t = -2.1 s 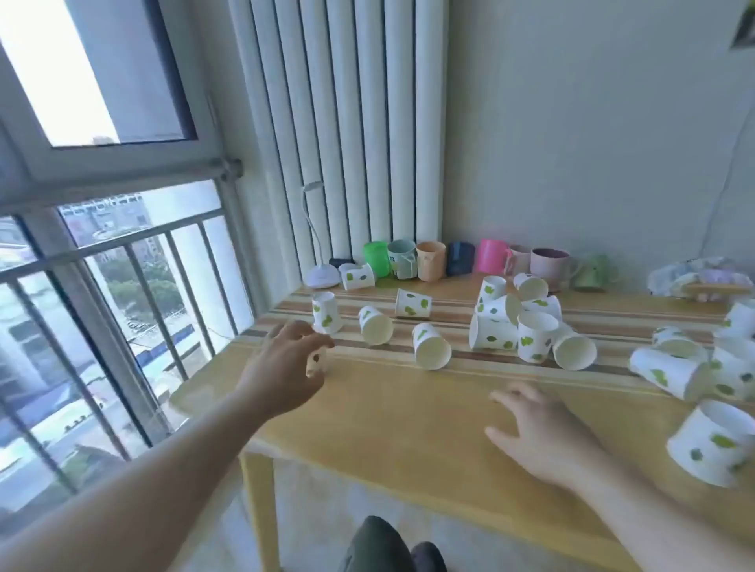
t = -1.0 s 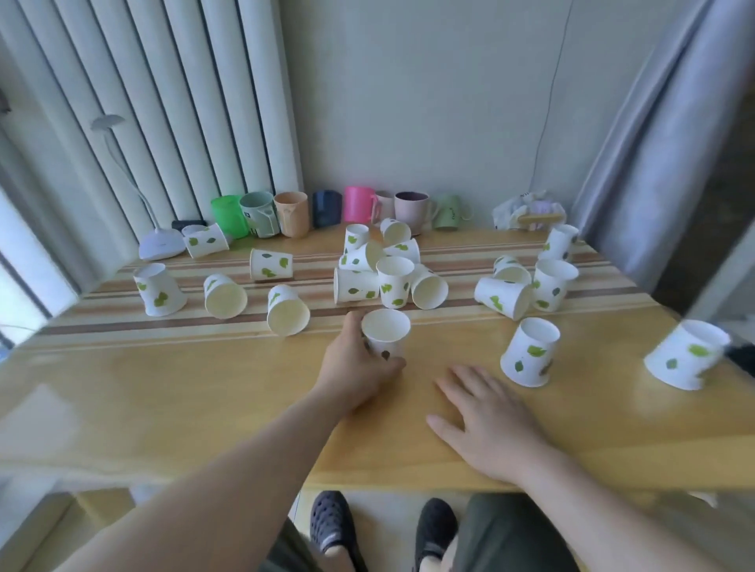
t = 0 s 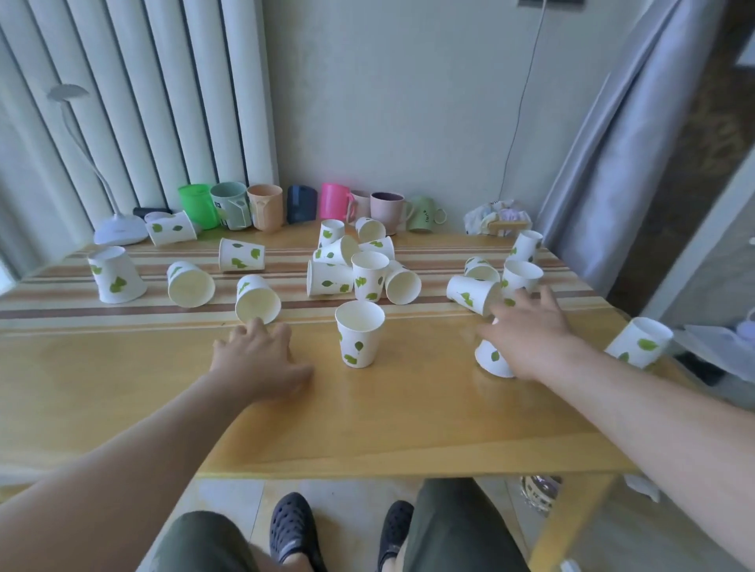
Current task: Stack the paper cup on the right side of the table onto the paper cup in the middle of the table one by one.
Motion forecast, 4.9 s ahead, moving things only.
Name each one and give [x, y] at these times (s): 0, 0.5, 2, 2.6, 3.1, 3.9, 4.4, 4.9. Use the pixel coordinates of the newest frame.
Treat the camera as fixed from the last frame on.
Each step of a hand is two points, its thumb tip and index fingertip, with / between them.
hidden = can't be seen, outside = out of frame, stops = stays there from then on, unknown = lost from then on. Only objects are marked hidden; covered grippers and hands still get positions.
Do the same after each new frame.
white paper cup with green leaves: [360, 334] [360, 334] [355, 320] [358, 323] [355, 312] [360, 312] [363, 315] [367, 327]
white paper cup with green leaves: [495, 354] [407, 271] hidden hidden hidden hidden hidden hidden
white paper cup with green leaves: [256, 300] [256, 300] [286, 243] [359, 286] hidden hidden hidden hidden
white paper cup with green leaves: [473, 294] [473, 294] [473, 294] [473, 294] [473, 294] [487, 296] [458, 297] [376, 292]
left hand: [307, 366]/[283, 352] [320, 363]/[316, 342] [304, 250]/[279, 234] [380, 307]/[351, 253] [371, 333]/[353, 315] [371, 337]/[353, 312] [373, 342]/[356, 321] [381, 350]/[368, 322]
right hand: [521, 351]/[483, 337] [393, 278]/[395, 266] [349, 346]/[357, 321] [348, 343]/[357, 317] [397, 327]/[395, 296] [478, 306]/[505, 282] [440, 304]/[473, 260] [354, 316]/[382, 252]

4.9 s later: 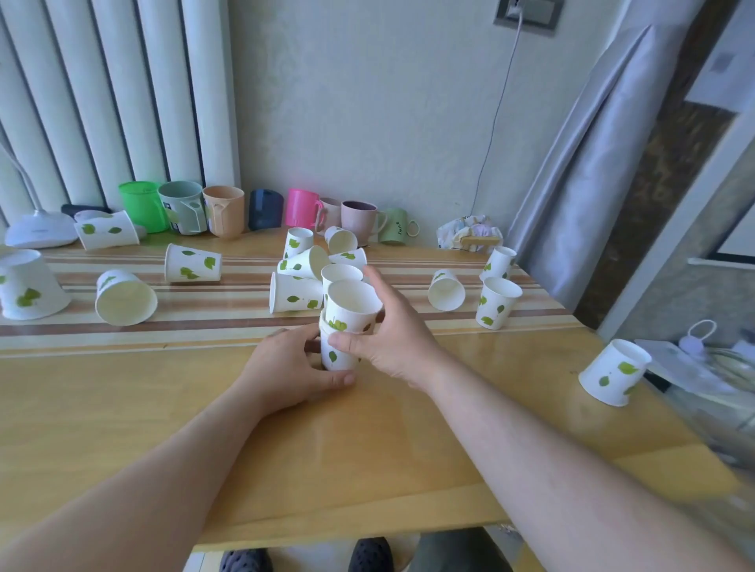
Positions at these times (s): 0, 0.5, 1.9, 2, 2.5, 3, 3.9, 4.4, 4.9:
white paper cup with green leaves: [339, 350] [433, 368] [459, 371] [457, 370] [450, 338] [451, 338] [435, 323] [437, 323] [440, 327]
white paper cup with green leaves: [615, 372] [615, 372] [498, 315] [496, 327] hidden hidden hidden hidden hidden
white paper cup with green leaves: [497, 303] [497, 303] [497, 303] [497, 303] [497, 303] [503, 288] hidden hidden hidden
white paper cup with green leaves: [446, 290] [446, 290] [446, 290] [446, 290] [446, 290] [446, 290] [446, 290] [436, 277] [497, 275]
left hand: [355, 377]/[340, 344] [442, 409]/[415, 375] [477, 396]/[447, 364] [475, 398]/[446, 364] [461, 370]/[438, 347] [463, 370]/[439, 341] [447, 349]/[422, 334] [446, 347]/[416, 329] [451, 354]/[421, 329]
right hand: [326, 339]/[358, 266] [595, 337]/[596, 296] [467, 340]/[472, 302] [469, 355]/[472, 311] [493, 323]/[527, 296] [489, 282]/[497, 283] [465, 342]/[468, 288] [466, 300]/[427, 277] [488, 272]/[492, 272]

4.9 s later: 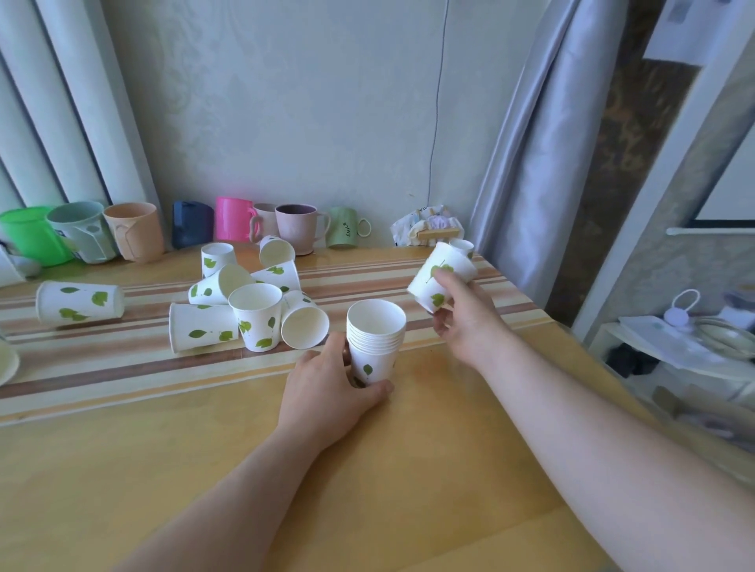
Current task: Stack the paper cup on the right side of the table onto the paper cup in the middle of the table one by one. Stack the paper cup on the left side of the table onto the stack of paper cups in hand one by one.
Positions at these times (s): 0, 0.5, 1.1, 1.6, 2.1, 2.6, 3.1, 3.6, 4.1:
white paper cup with green leaves: [374, 349] [374, 357] [387, 346] [388, 342] [382, 350] [382, 346] [159, 390] [106, 380] [130, 361]
white paper cup with green leaves: [441, 277] [380, 302] hidden hidden hidden hidden hidden hidden hidden
white paper cup with green leaves: [461, 248] [461, 248] [454, 260] [474, 287] [412, 248] hidden hidden hidden hidden
white paper cup with green leaves: [6, 360] [6, 360] [6, 360] [6, 360] [6, 360] [6, 360] [6, 360] [6, 360] outside
left hand: [389, 382]/[353, 354] [389, 380]/[360, 349] [399, 376]/[371, 358] [401, 377]/[375, 362] [396, 391]/[369, 377] [393, 394]/[365, 383] [17, 449]/[42, 439] outside/[13, 311] outside
right hand: [430, 275]/[436, 274] [371, 332]/[372, 287] [448, 270]/[460, 242] [465, 311]/[482, 291] [387, 289]/[397, 273] [358, 384]/[373, 334] [129, 443]/[157, 394] [74, 439]/[107, 401] [97, 408]/[132, 371]

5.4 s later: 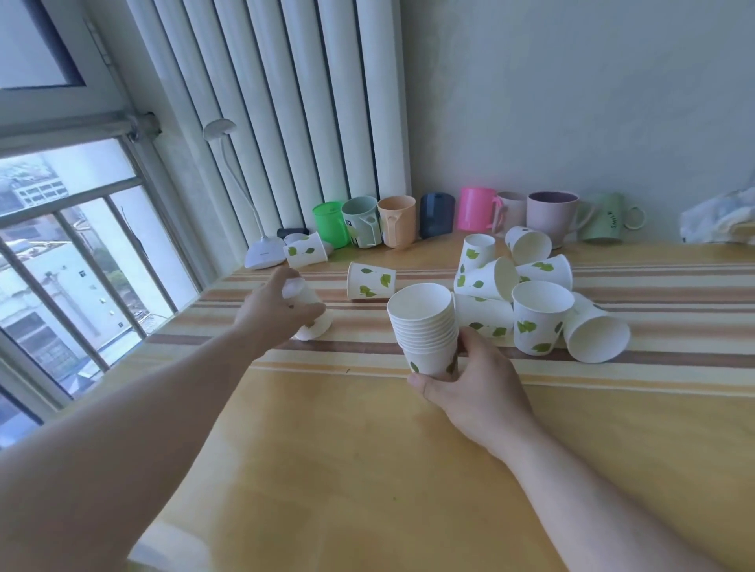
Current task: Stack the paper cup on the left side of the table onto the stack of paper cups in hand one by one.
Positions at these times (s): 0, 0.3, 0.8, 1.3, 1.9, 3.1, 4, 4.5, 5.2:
white paper cup with green leaves: [427, 337] [428, 337] [435, 343] [444, 328] [442, 327] [436, 329] [441, 331] stops
white paper cup with green leaves: [304, 309] [356, 270] [418, 275] hidden hidden hidden hidden hidden hidden
white paper cup with green leaves: [306, 250] [306, 250] [306, 250] [306, 250] [312, 252] [325, 287] [441, 295] hidden hidden
white paper cup with green leaves: [370, 282] [370, 282] [370, 282] [370, 282] [370, 282] [370, 282] [370, 282] [378, 310] [433, 269]
left hand: [322, 305]/[299, 278] [355, 268]/[353, 277] [452, 310]/[439, 281] [329, 264]/[335, 256] [311, 271]/[290, 252] [341, 276]/[325, 259] [455, 310]/[421, 240] [392, 323]/[362, 276] [466, 288]/[438, 230]
right hand: [413, 376]/[439, 354] [414, 377]/[440, 353] [418, 375]/[439, 351] [426, 368]/[444, 350] [423, 370]/[443, 352] [423, 370]/[442, 353] [424, 371]/[442, 349] stops

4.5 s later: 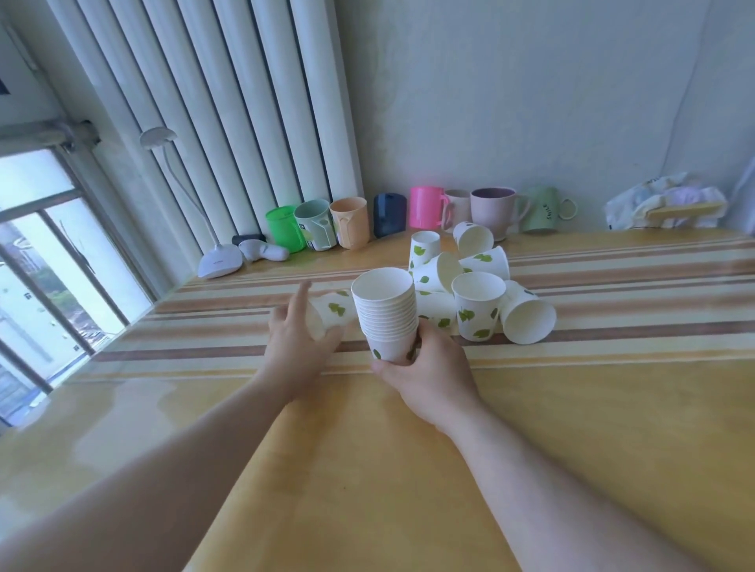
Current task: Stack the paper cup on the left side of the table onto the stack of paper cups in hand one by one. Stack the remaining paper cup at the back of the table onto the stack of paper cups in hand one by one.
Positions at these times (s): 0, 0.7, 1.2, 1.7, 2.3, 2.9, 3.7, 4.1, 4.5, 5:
white paper cup with green leaves: [387, 321] [391, 324] [397, 318] [421, 327] [422, 331] [422, 323] [425, 325] [434, 322] [476, 314] [477, 313]
white paper cup with green leaves: [330, 310] [373, 267] hidden hidden hidden hidden hidden hidden hidden hidden
white paper cup with green leaves: [478, 305] [478, 305] [478, 305] [473, 306] [420, 248] hidden hidden hidden hidden hidden
white paper cup with green leaves: [526, 315] [526, 315] [526, 315] hidden hidden [514, 305] [438, 246] hidden hidden hidden
white paper cup with green leaves: [435, 311] [435, 311] [435, 311] [435, 311] [435, 311] [435, 311] [435, 311] [435, 311] [416, 313] [406, 245]
left hand: [341, 322]/[311, 277] [397, 283]/[370, 230] [420, 357]/[395, 316] [439, 363]/[417, 345] [441, 368]/[421, 349] [440, 365]/[418, 342] [441, 368]/[420, 340] [454, 386]/[429, 347] [409, 326]/[402, 318] [400, 224]/[374, 223]
right hand: [374, 361]/[395, 343] [377, 365]/[393, 342] [442, 390]/[414, 344] [451, 313]/[482, 294] [385, 253]/[420, 207] [484, 320]/[533, 285] [442, 249]/[434, 218] [419, 350]/[442, 262] [458, 355]/[477, 325] [463, 354]/[478, 320]

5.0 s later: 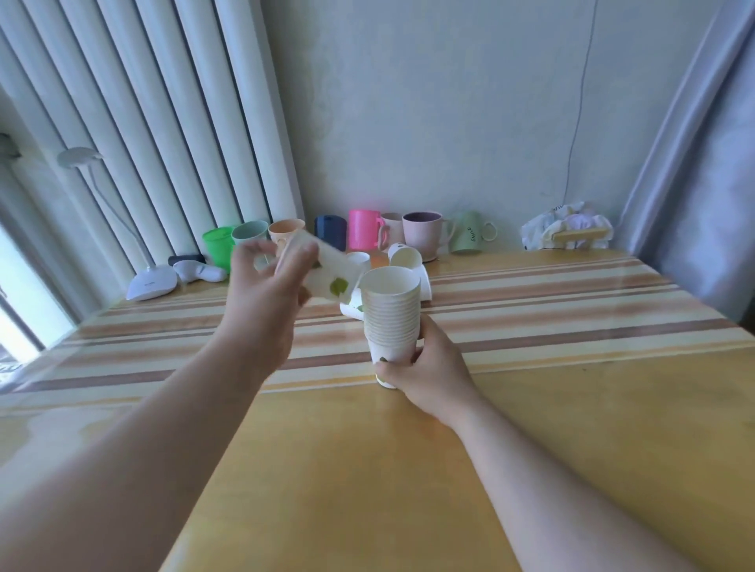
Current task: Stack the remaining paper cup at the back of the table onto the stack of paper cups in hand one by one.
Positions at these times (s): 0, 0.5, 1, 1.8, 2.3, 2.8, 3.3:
white paper cup with green leaves: [392, 328] [384, 319] [415, 304] [415, 303] [417, 307] [360, 302] [361, 301]
white paper cup with green leaves: [320, 267] [368, 265] hidden hidden hidden hidden hidden
white paper cup with green leaves: [353, 305] [359, 304] [363, 304] [348, 234] [406, 245] hidden hidden
left hand: [309, 248]/[287, 246] [397, 278]/[341, 207] [361, 298]/[335, 296] [371, 239]/[348, 237] [431, 269]/[390, 230] [391, 328]/[367, 299] [377, 344]/[357, 324]
right hand: [379, 366]/[393, 335] [378, 366]/[391, 335] [402, 342]/[424, 314] [401, 343]/[422, 316] [402, 344]/[422, 315] [395, 363]/[398, 315] [411, 326]/[425, 295]

